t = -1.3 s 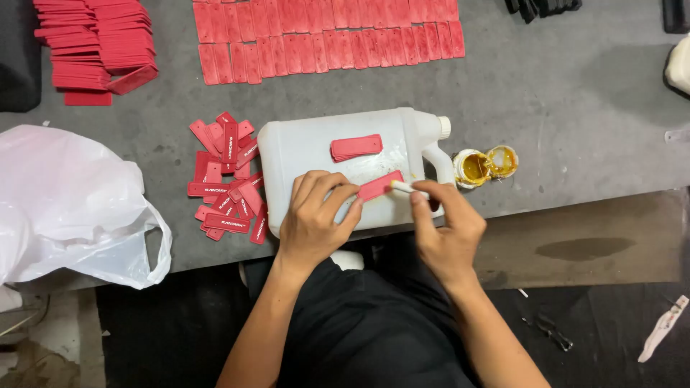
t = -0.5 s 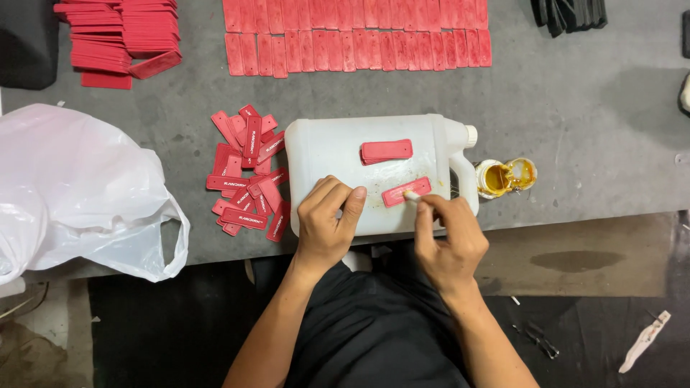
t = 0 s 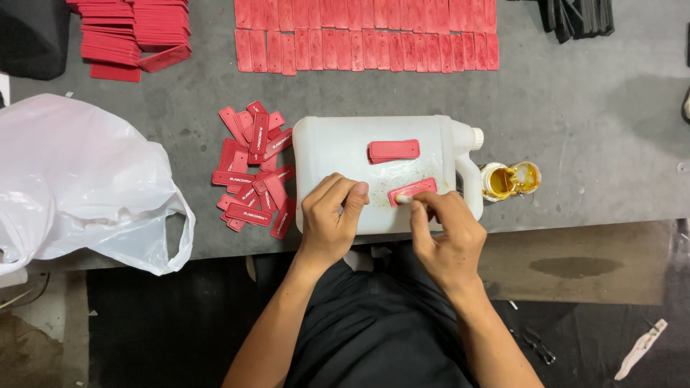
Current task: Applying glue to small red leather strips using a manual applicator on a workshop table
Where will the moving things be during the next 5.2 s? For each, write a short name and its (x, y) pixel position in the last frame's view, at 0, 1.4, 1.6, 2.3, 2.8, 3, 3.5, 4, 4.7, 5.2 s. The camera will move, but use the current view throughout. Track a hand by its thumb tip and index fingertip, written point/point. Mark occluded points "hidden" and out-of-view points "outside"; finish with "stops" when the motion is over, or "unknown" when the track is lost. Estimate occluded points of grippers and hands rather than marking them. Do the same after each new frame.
white glue applicator stick: (408, 199) (405, 195) (409, 197) (409, 207) (398, 192) (413, 191) (412, 206) (526, 193) (523, 188) (547, 208)
left hand: (364, 180)/(364, 205) (364, 180)/(374, 191) (366, 181)/(374, 191) (366, 180)/(374, 192) (366, 179)/(374, 191) (367, 179)/(375, 191) (368, 181)/(375, 192) (380, 191)/(384, 185) (380, 181)/(386, 177) (378, 184)/(382, 182)
right hand: (415, 199)/(412, 197) (414, 197)/(410, 195) (420, 200)/(414, 200) (416, 206)/(411, 207) (406, 195)/(399, 192) (422, 191)/(417, 189) (422, 207)/(416, 206) (540, 199)/(537, 194) (542, 181)/(541, 190) (570, 209)/(568, 203)

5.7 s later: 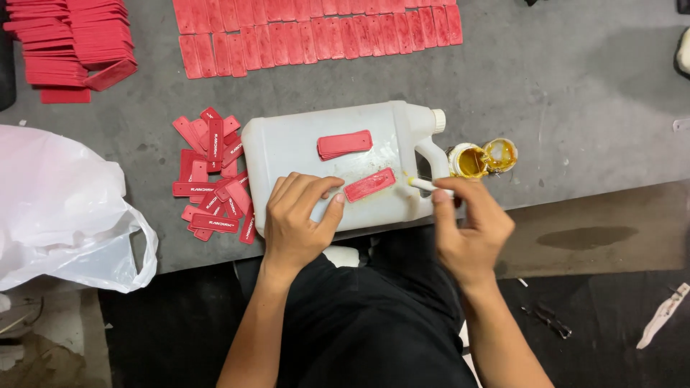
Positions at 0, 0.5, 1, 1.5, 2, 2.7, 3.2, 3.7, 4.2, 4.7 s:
white glue applicator stick: (425, 185) (370, 196) (396, 183) (375, 181) (370, 180) (389, 178) (400, 176) (397, 179) (395, 182) (397, 186)
right hand: (436, 185)/(435, 180) (377, 198)/(373, 197) (408, 185)/(404, 182) (382, 182)/(377, 179) (379, 182)/(374, 180) (400, 178)/(393, 177) (411, 178)/(405, 178) (402, 184)/(397, 183) (404, 185)/(398, 184) (405, 190)/(400, 187)

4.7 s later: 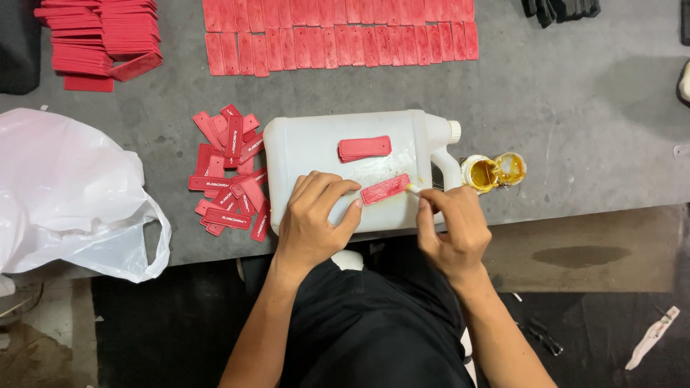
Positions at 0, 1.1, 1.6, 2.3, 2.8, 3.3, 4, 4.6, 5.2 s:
white glue applicator stick: (416, 191) (383, 214) (468, 220) (499, 197) (550, 107) (514, 56) (504, 17) (501, 12) (515, 119)
red leather strip: (385, 189) (388, 189) (392, 193) (434, 159) (502, 51) (477, 47) (482, 38) stops
left hand: (360, 198)/(359, 189) (369, 205)/(364, 188) (372, 203)/(372, 197) (411, 149)/(424, 133) (485, 39)/(494, 31) (472, 25)/(480, 30) outside outside (350, 158)/(358, 145)
right hand: (424, 195)/(419, 192) (386, 220)/(383, 221) (484, 227)/(479, 222) (514, 204)/(511, 198) (566, 111)/(563, 106) (528, 59)/(524, 55) (517, 20)/(512, 14) (515, 14)/(510, 9) (533, 124)/(527, 114)

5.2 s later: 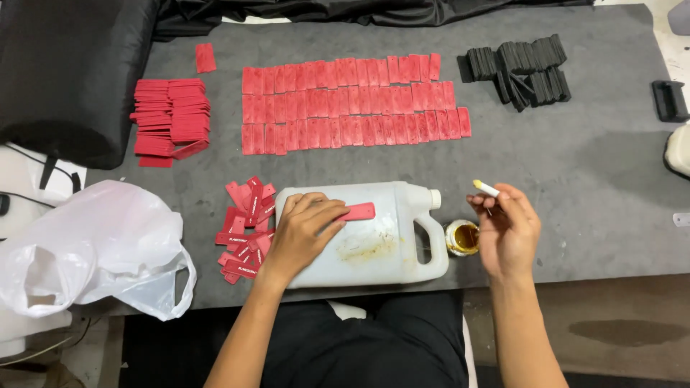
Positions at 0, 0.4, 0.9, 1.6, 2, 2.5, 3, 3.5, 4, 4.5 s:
white glue applicator stick: (488, 190) (515, 247) (500, 254) (479, 237) (496, 244) (546, 264) (383, 256) (351, 259) (368, 247) (346, 254)
red leather strip: (354, 212) (354, 214) (361, 246) (368, 250) (368, 250) (368, 250) (365, 250) (362, 249) stops
left hand: (343, 222)/(349, 211) (342, 227)/(341, 221) (360, 265)/(359, 258) (352, 259)/(357, 254) (351, 259)/(355, 253) (345, 258)/(349, 251) (344, 258)/(347, 256) (331, 256)/(335, 255) (323, 249)/(330, 251) (322, 249)/(328, 250)
right hand: (505, 194)/(499, 186) (527, 257)/(524, 250) (514, 260)/(516, 253) (470, 233)/(474, 232) (512, 241)/(509, 241) (574, 267)/(573, 264) (391, 260)/(392, 254) (355, 266)/(351, 263) (377, 251)/(374, 249) (351, 256)/(348, 255)

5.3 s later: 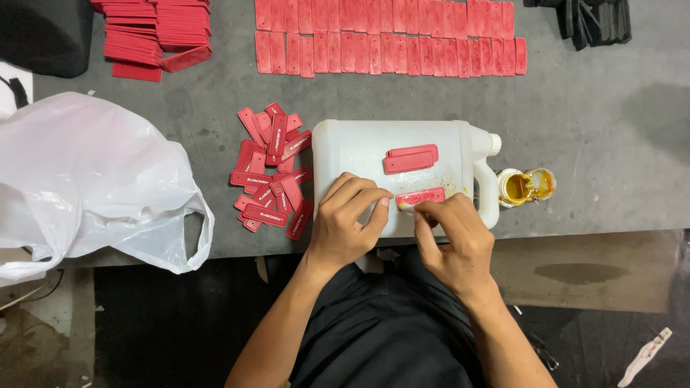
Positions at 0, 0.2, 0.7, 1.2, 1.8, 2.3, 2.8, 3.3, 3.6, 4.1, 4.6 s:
white glue applicator stick: (410, 207) (404, 205) (416, 208) (426, 210) (428, 199) (451, 189) (456, 203) (448, 197) (449, 202) (455, 206) (460, 208)
left hand: (385, 195)/(391, 200) (383, 195)/(390, 197) (384, 194)/(392, 198) (386, 194)/(393, 197) (400, 204)/(400, 197) (402, 211)/(406, 198) (400, 209)/(407, 197) (400, 209)/(406, 195) (397, 207)/(403, 195) (402, 210)/(407, 198) (401, 212)/(411, 202)
right hand: (418, 208)/(416, 210) (417, 208)/(410, 208) (425, 214)/(419, 215) (434, 216)/(430, 216) (435, 204)/(429, 204) (460, 192)/(456, 190) (466, 202)/(461, 202) (456, 203)/(449, 201) (457, 208)/(451, 207) (462, 209)/(457, 209) (465, 217)/(461, 218)

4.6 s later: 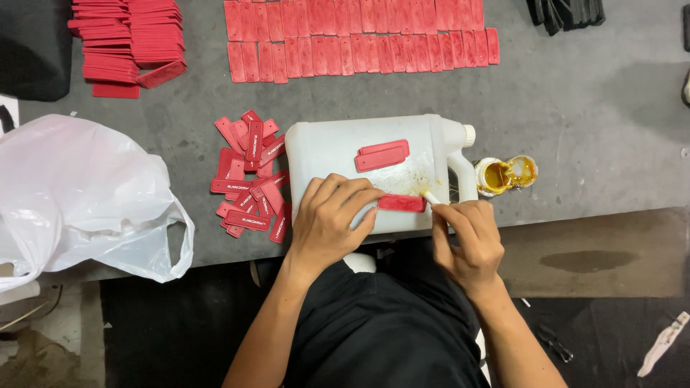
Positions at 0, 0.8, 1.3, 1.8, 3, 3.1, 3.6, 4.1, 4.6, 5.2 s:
white glue applicator stick: (432, 198) (443, 199) (465, 222) (506, 204) (528, 63) (529, 61) (542, 73) (551, 85) (569, 117) (550, 173)
red leather strip: (402, 203) (414, 199) (416, 200) (465, 174) outside outside stops
left hand: (374, 206)/(382, 196) (394, 206)/(398, 201) (394, 210)/(400, 201) (432, 173)/(439, 160) outside outside outside outside outside (388, 167)/(392, 147)
right hand: (439, 208)/(433, 208) (450, 207)/(449, 205) (480, 225)/(477, 219) (518, 210)/(518, 204) (542, 64)/(538, 61) (545, 64)/(540, 61) (557, 76)/(554, 72) (567, 89)/(565, 84) (587, 124)/(582, 118) (564, 181)/(563, 175)

